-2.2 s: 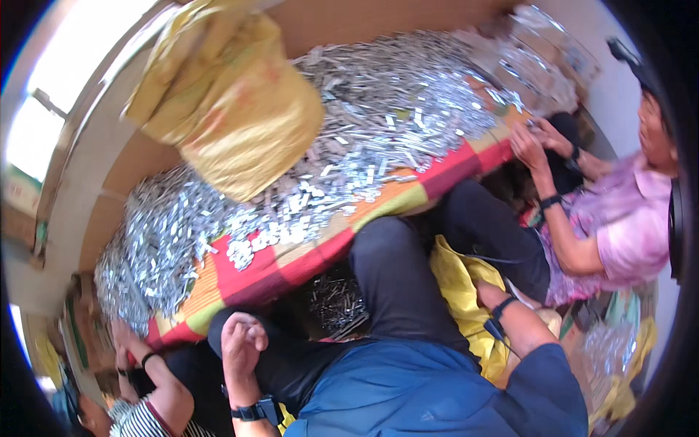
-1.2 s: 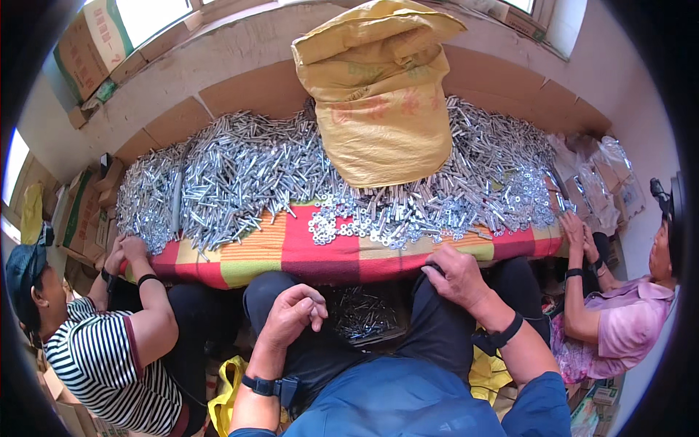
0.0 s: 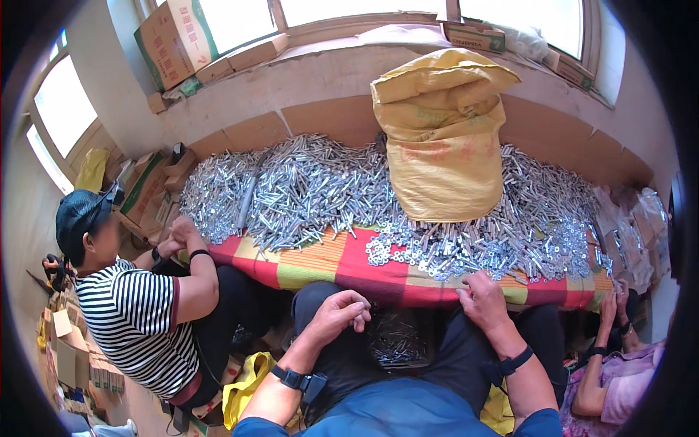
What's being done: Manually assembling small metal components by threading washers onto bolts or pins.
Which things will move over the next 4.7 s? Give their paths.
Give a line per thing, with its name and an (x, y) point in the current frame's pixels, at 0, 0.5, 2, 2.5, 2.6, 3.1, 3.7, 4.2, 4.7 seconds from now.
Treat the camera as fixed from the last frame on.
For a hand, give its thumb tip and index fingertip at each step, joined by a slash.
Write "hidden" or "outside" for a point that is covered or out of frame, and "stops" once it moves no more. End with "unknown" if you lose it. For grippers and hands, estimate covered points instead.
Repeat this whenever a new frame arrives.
bunch of steel bolts: hidden hidden hidden hidden hidden hidden (336, 234) (384, 264) (352, 279)
left hand: (360, 303)/(366, 305) (336, 251)/(334, 252) (330, 223)/(324, 218) (324, 218)/(320, 217) (321, 217)/(318, 217) (312, 219)/(309, 220) (336, 232)/(332, 234) (387, 264)/(383, 264) (385, 301)/(386, 293)
right hand: (461, 292)/(467, 285) (462, 293)/(468, 286) (460, 293)/(467, 285) (460, 293)/(468, 286) (460, 293)/(468, 286) (461, 293)/(469, 285) (456, 292)/(464, 283) (388, 270)/(388, 263) (385, 292)/(383, 292)

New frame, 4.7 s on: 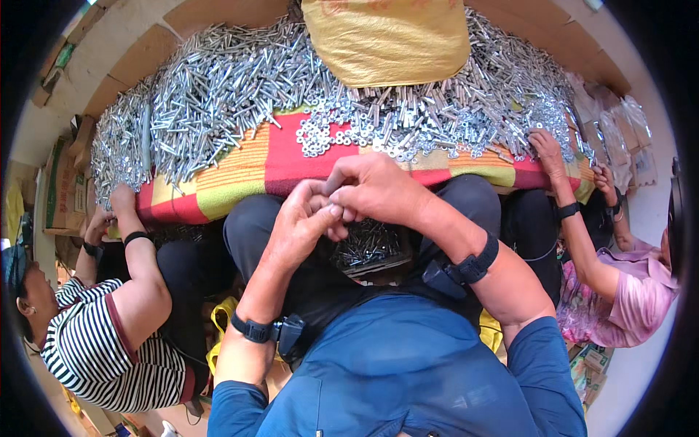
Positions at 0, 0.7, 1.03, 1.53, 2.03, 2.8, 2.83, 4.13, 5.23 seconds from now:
bunch of steel bolts: (287, 185) (230, 238) (226, 241) (222, 240) (225, 238) (248, 229) (253, 230) (363, 234) (362, 222)
steel anchor bolt: hidden hidden hidden hidden hidden (334, 250) (333, 247) (377, 217) hidden
left hand: (338, 205)/(337, 193) (233, 243)/(243, 237) (223, 246)/(237, 243) (219, 241)/(236, 244) (223, 242)/(238, 240) (251, 239)/(262, 230) (256, 240)/(267, 231) (354, 229)/(376, 232) (367, 225)/(374, 226)

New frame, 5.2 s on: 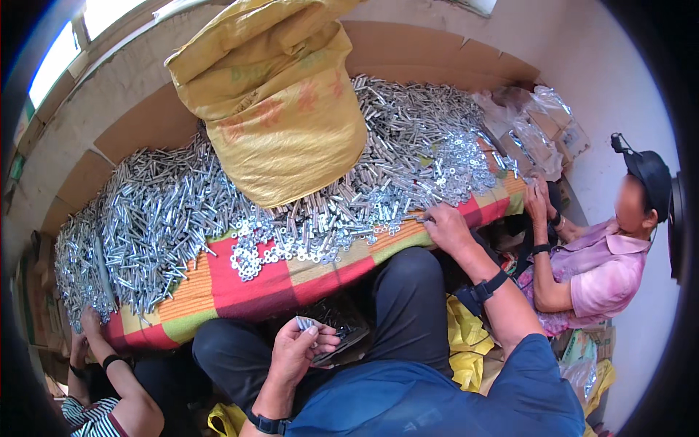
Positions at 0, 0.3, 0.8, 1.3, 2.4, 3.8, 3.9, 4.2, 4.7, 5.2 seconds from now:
bunch of steel bolts: (307, 324) (305, 327) (305, 324) (301, 325) (287, 323) (258, 327) stops
metal anchor sleeve: (424, 220) (416, 221) (315, 309) (323, 324) (307, 315) (276, 320) (274, 319) (274, 319) (276, 318) (280, 319)
left hand: (311, 326)/(318, 324) (314, 327)/(316, 328) (312, 325)/(316, 324) (308, 328)/(317, 328) (293, 320)/(304, 327) (261, 321)/(274, 327) (259, 321)/(273, 327) (254, 323)/(268, 329) (257, 323)/(271, 329) (262, 322)/(274, 329)
right hand: (428, 221)/(428, 217) (421, 227)/(424, 222) (325, 306)/(320, 300) (332, 320)/(330, 316) (348, 256)/(346, 252) (287, 313)/(284, 314) (283, 312)/(280, 312) (255, 278)/(248, 265) (255, 271)/(254, 266) (282, 259)/(274, 254)

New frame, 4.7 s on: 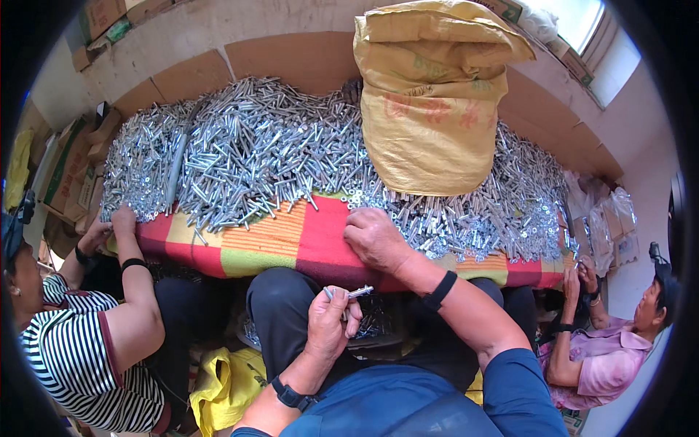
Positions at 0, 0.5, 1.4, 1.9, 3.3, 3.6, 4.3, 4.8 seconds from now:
bunch of steel bolts: (330, 293) (333, 294) (337, 294) (343, 295) (344, 298) (347, 298) (370, 308) (375, 305)
metal anchor sleeve: (359, 292) (362, 294) (366, 293) (372, 297) (374, 305) (374, 305) hidden hidden
steel hex nut: hidden hidden (384, 289) (386, 294) (388, 308) hidden hidden hidden
left hand: (338, 289)/(348, 300) (343, 290)/(350, 301) (346, 289)/(354, 300) (354, 292)/(358, 302) (356, 296)/(357, 305) (358, 297)/(359, 306) (376, 311)/(383, 311) (378, 310)/(385, 308)
right hand: (350, 241)/(351, 235) (383, 240)/(378, 233) (388, 293)/(385, 287) (389, 300)/(386, 293) (384, 319)/(387, 304) (387, 311)/(390, 315) (457, 254)/(462, 249) (415, 293)/(414, 289)

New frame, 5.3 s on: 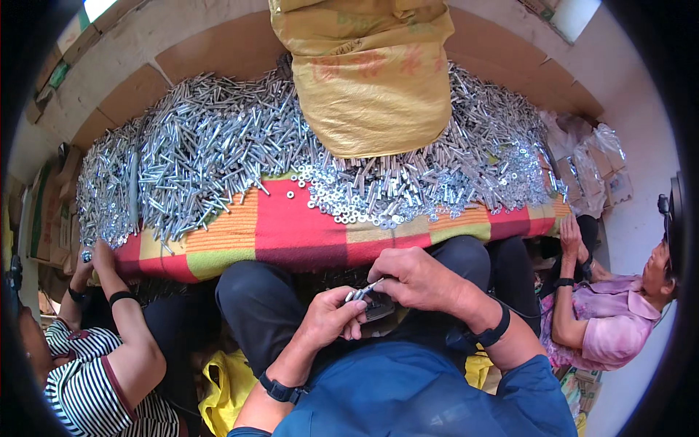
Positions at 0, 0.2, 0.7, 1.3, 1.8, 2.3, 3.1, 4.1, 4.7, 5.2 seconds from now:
bunch of steel bolts: (355, 296) (356, 296) (338, 285) (330, 285) (326, 283) stops
metal anchor sleeve: (374, 285) (374, 290) (356, 293) (358, 284) (353, 279) (352, 279) (345, 276) (348, 282) stops
small steel washer: hidden hidden hidden hidden (388, 228) (362, 272) (353, 271) hidden hidden hidden
left hand: (362, 302)/(364, 307) (364, 303)/(363, 310) (345, 289)/(353, 293) (341, 285)/(347, 297) (336, 280)/(344, 291) unknown
right hand: (381, 286)/(379, 279) (381, 285)/(378, 279) (363, 291)/(359, 289) (406, 222)/(406, 219) (395, 233)/(396, 227) (365, 272)/(362, 270) (354, 226)/(360, 222) (365, 277)/(359, 271) (366, 280)/(361, 274) (363, 278)/(362, 280)

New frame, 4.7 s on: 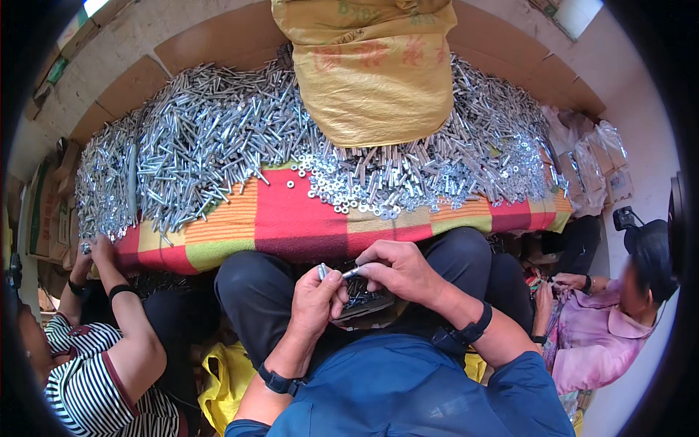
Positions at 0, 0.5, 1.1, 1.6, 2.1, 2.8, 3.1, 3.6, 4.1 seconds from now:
bunch of steel bolts: (323, 271) (321, 272) (321, 271) (331, 275) (345, 282) stops
metal anchor sleeve: hidden hidden hidden hidden hidden (382, 237) (364, 268) (357, 262) (354, 257)
left hand: (335, 270)/(340, 283) (336, 272)/(339, 285) (335, 270)/(337, 282) (340, 272)/(350, 287) (353, 282)/(363, 284) (353, 282)/(362, 280) (351, 280)/(359, 282) (348, 279)/(356, 282) (357, 279)/(361, 288)
right hand: (367, 272)/(362, 266) (364, 270)/(363, 272) (368, 282)/(369, 271) (412, 211)/(414, 213) (423, 192)/(426, 185) (384, 241)/(379, 236) (369, 267)/(361, 263) (365, 270)/(357, 261) (356, 260)/(350, 248)

